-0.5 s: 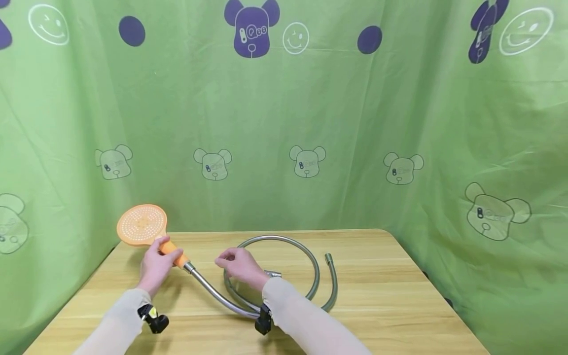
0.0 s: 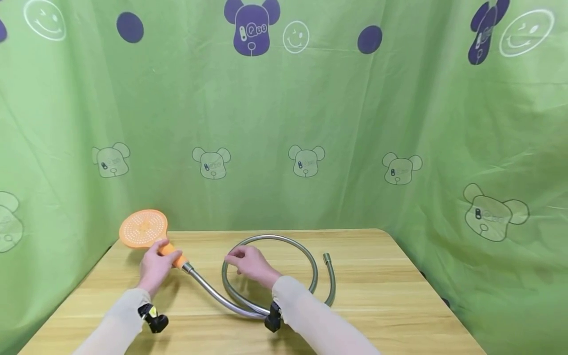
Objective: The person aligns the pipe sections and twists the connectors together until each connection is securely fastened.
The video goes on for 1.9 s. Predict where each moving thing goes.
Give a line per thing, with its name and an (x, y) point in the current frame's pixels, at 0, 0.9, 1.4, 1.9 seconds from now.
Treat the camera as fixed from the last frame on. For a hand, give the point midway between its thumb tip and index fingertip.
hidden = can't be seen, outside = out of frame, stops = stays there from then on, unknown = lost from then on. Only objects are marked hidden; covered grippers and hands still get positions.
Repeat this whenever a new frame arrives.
orange shower head with attached metal hose: (150, 234) (153, 244) (155, 249) (157, 249)
left hand: (191, 245) (192, 252) (191, 256) (192, 258)
right hand: (241, 257) (248, 255) (248, 256) (252, 254)

